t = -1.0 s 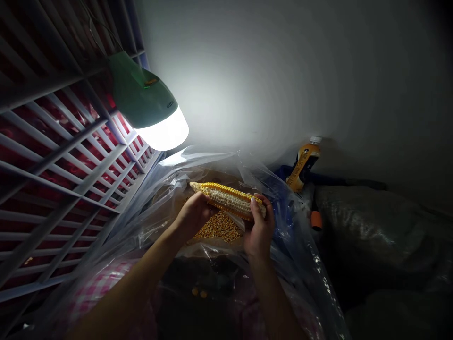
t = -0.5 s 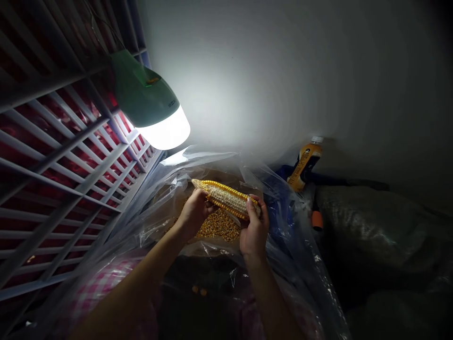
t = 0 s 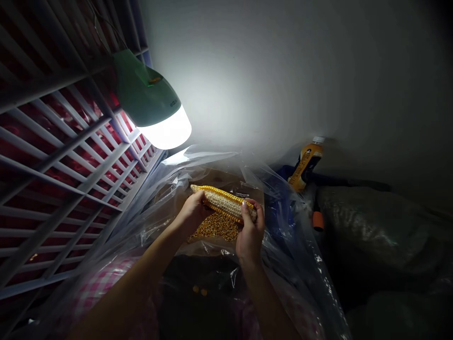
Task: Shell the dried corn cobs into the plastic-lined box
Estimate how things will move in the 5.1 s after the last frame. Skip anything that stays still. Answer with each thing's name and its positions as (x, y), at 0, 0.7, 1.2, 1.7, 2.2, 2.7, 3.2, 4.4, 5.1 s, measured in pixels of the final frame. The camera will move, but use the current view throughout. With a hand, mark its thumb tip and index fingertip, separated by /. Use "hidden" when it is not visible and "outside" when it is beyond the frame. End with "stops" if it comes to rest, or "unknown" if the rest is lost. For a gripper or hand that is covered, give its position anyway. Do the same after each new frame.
partly shelled yellow corn cob: (223, 201) (220, 197) (216, 200) (216, 197) stops
left hand: (210, 198)/(211, 193) (207, 189)/(208, 186) (214, 188)/(208, 185) (220, 191)/(203, 182) unknown
right hand: (245, 204)/(246, 203) (248, 200)/(243, 194) (241, 208)/(239, 194) (244, 207)/(237, 197) (246, 208)/(240, 199) (242, 211)/(241, 203) stops

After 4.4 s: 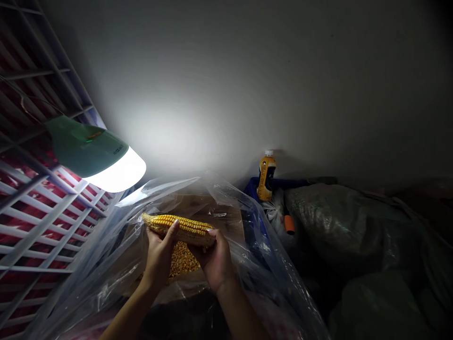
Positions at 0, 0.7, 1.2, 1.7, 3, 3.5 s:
right hand: (209, 233)/(208, 228) (206, 235)/(207, 230) (204, 236)/(208, 228) (203, 238)/(208, 229) (197, 242)/(207, 227) (198, 240)/(204, 229)

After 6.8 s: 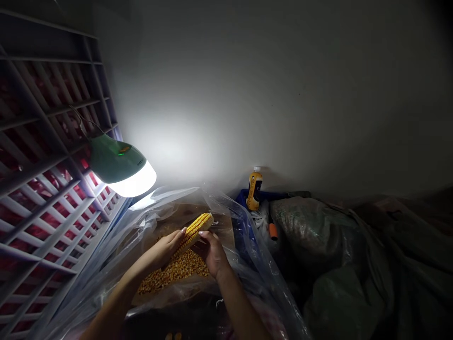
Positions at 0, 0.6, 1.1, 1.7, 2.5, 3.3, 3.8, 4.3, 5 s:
right hand: (200, 233)/(200, 230) (200, 235)/(200, 231) (201, 240)/(203, 235) (199, 239)/(200, 233) (198, 241)/(200, 234) (195, 241)/(195, 232) (194, 245)/(194, 232) (193, 244)/(194, 230) (197, 238)/(195, 232)

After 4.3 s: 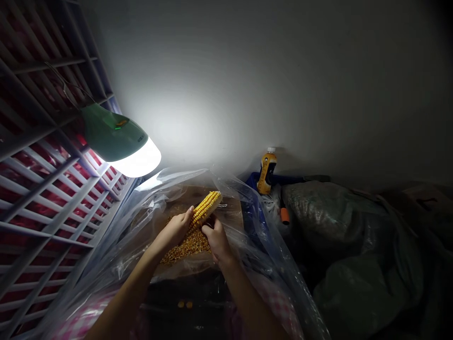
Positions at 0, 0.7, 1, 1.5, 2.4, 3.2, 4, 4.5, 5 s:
right hand: (201, 226)/(201, 212) (205, 220)/(203, 214) (205, 219)/(203, 216) (206, 218)/(203, 215) (199, 224)/(197, 213) (197, 227)/(197, 214) (196, 230)/(196, 215) (193, 232)/(195, 212) (212, 218)/(208, 212)

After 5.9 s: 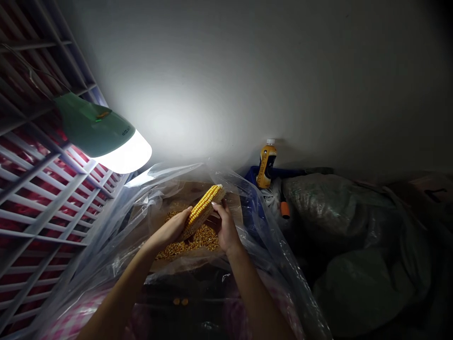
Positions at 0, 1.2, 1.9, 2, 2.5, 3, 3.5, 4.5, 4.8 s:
partly shelled yellow corn cob: (200, 212) (187, 213) (185, 212) (186, 214) (187, 216) (187, 212) (189, 215) stops
left hand: (195, 207)/(201, 220) (176, 206)/(174, 225) (176, 206)/(173, 227) (177, 207)/(174, 225) (180, 208)/(177, 225) (178, 206)/(176, 227) (181, 207)/(178, 227) stops
right hand: (212, 206)/(216, 194) (213, 212)/(212, 200) (213, 214)/(213, 203) (212, 212)/(212, 202) (210, 213)/(210, 203) (210, 214)/(212, 202) (209, 215)/(210, 203) (205, 216)/(210, 203) (205, 217)/(213, 201)

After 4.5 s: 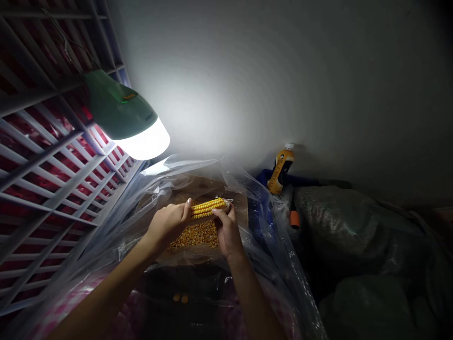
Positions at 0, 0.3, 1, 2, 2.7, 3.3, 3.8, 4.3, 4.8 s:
left hand: (192, 201)/(186, 220) (192, 202)/(187, 221) (192, 201)/(186, 222) (190, 202)/(186, 223) (198, 203)/(198, 216) (195, 202)/(198, 215) (198, 203)/(199, 217) stops
right hand: (215, 213)/(221, 200) (215, 214)/(224, 199) (210, 218)/(225, 199) (205, 220)/(226, 199) (207, 216)/(207, 209) (207, 219)/(207, 213) (206, 220)/(208, 216) (209, 221)/(210, 215) (204, 220)/(205, 214)

